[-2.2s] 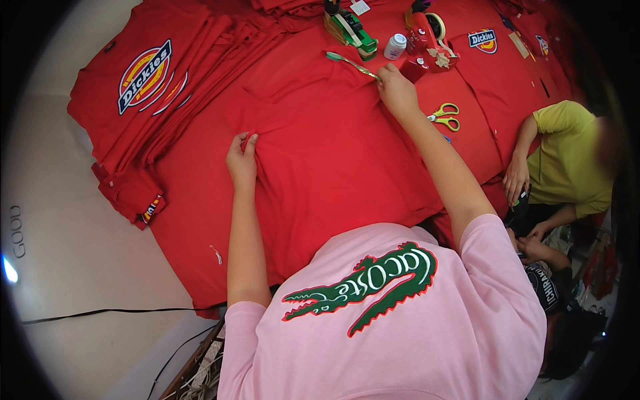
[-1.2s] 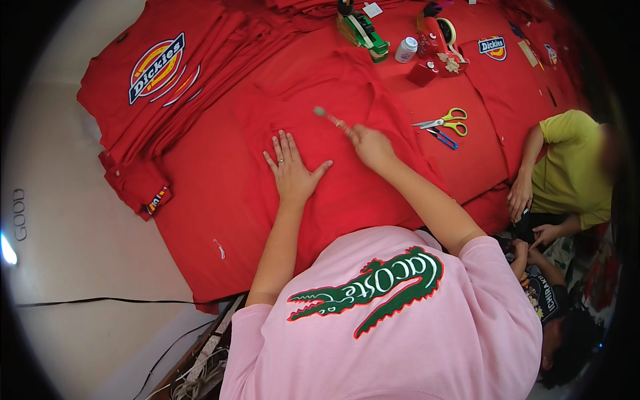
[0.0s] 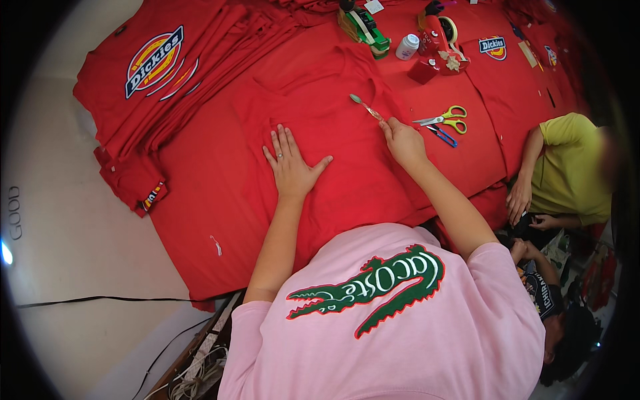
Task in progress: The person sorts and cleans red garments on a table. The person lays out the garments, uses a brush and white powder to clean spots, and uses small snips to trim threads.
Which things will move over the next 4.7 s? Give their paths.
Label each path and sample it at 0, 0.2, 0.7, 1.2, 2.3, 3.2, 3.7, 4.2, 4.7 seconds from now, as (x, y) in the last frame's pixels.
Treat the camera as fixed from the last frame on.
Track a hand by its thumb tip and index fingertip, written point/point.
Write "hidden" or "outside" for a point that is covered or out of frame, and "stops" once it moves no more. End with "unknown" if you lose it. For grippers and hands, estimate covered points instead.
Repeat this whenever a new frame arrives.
toothbrush with green head: (369, 109) (357, 122) (349, 146) (363, 144) (349, 99) (357, 107) (368, 102) (397, 106) (398, 109)
right hand: (377, 128)/(387, 134) (374, 135)/(384, 138) (376, 138)/(388, 141) (386, 146)/(398, 148) (360, 120)/(370, 123) (372, 123)/(381, 128) (379, 117)/(387, 124) (394, 128)/(392, 135) (394, 129)/(393, 135)

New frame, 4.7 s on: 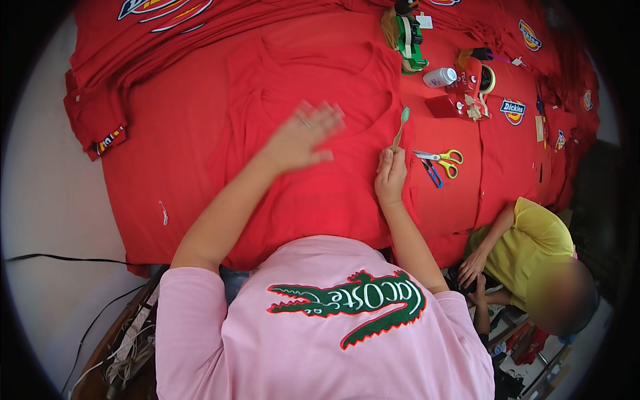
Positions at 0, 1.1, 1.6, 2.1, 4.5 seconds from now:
toothbrush with green head: (400, 131) (333, 126) (349, 125) (379, 123) (475, 183)
left hand: (324, 152)/(333, 118) (255, 110)/(244, 89) (254, 110)/(243, 89) (253, 111)/(242, 89) (240, 234)/(232, 235)
right hand: (388, 149)/(383, 154) (351, 147)/(350, 159) (352, 143)/(346, 156) (369, 143)/(359, 154) (401, 216)/(410, 203)

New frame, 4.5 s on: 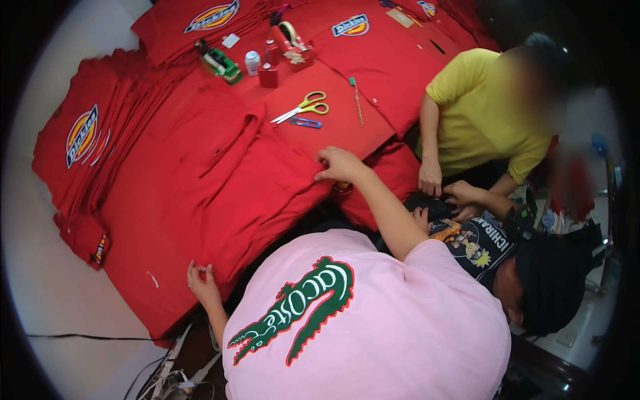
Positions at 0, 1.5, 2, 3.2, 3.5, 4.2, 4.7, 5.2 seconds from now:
toothbrush with green head: (357, 101) (367, 106) (203, 25) (213, 89) (213, 89) hidden hidden hidden
red sleeveless shirt: (250, 195) (227, 182) (227, 182) (224, 185) (220, 180) (221, 164) (230, 202) (217, 144)
left hand: (207, 267)/(203, 271) (170, 239)/(172, 239) (176, 243)/(177, 243) (244, 245)/(233, 238) (213, 253)/(192, 242) (197, 212)/(196, 207) (195, 234)/(187, 226) (94, 217)/(92, 172)
right hand: (318, 176)/(320, 162) (374, 103)/(381, 108) (219, 25)/(222, 26) (261, 209)/(260, 207) (247, 145)/(242, 148) (224, 210)/(193, 183) (193, 189)/(174, 191) (235, 191)/(218, 169)

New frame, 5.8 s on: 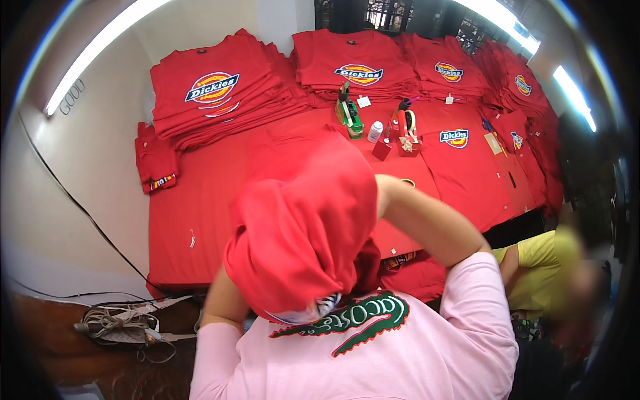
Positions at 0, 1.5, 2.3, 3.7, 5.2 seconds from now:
red sleeveless shirt: (302, 230) (276, 183) (300, 215) (301, 208) (301, 208)
blue thread snips: (391, 201) (391, 201) (391, 201) (391, 201) (388, 216)
left hand: (259, 171)/(273, 165) (111, 153)/(107, 133) (236, 296)/(228, 281) (253, 206)/(239, 188) (203, 127)/(212, 138)
right hand: (314, 220)/(290, 195) (461, 47)/(450, 38) (402, 244)/(400, 244) (326, 187)/(332, 164) (390, 219)/(387, 220)

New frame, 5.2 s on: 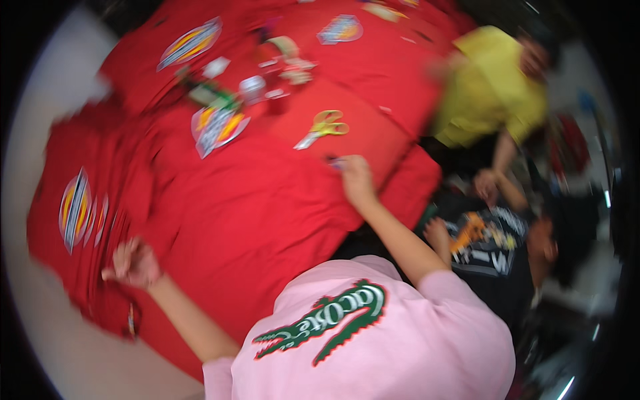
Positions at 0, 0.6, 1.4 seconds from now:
red sleeveless shirt: (245, 210) (250, 211) (251, 233)
blue thread snips: (335, 162) (222, 364) (188, 211)
left hand: (106, 268)/(122, 266) (190, 207)/(181, 209) (182, 217)/(176, 220)
right hand: (341, 164)/(338, 167) (226, 360)/(276, 359) (190, 216)/(196, 211)

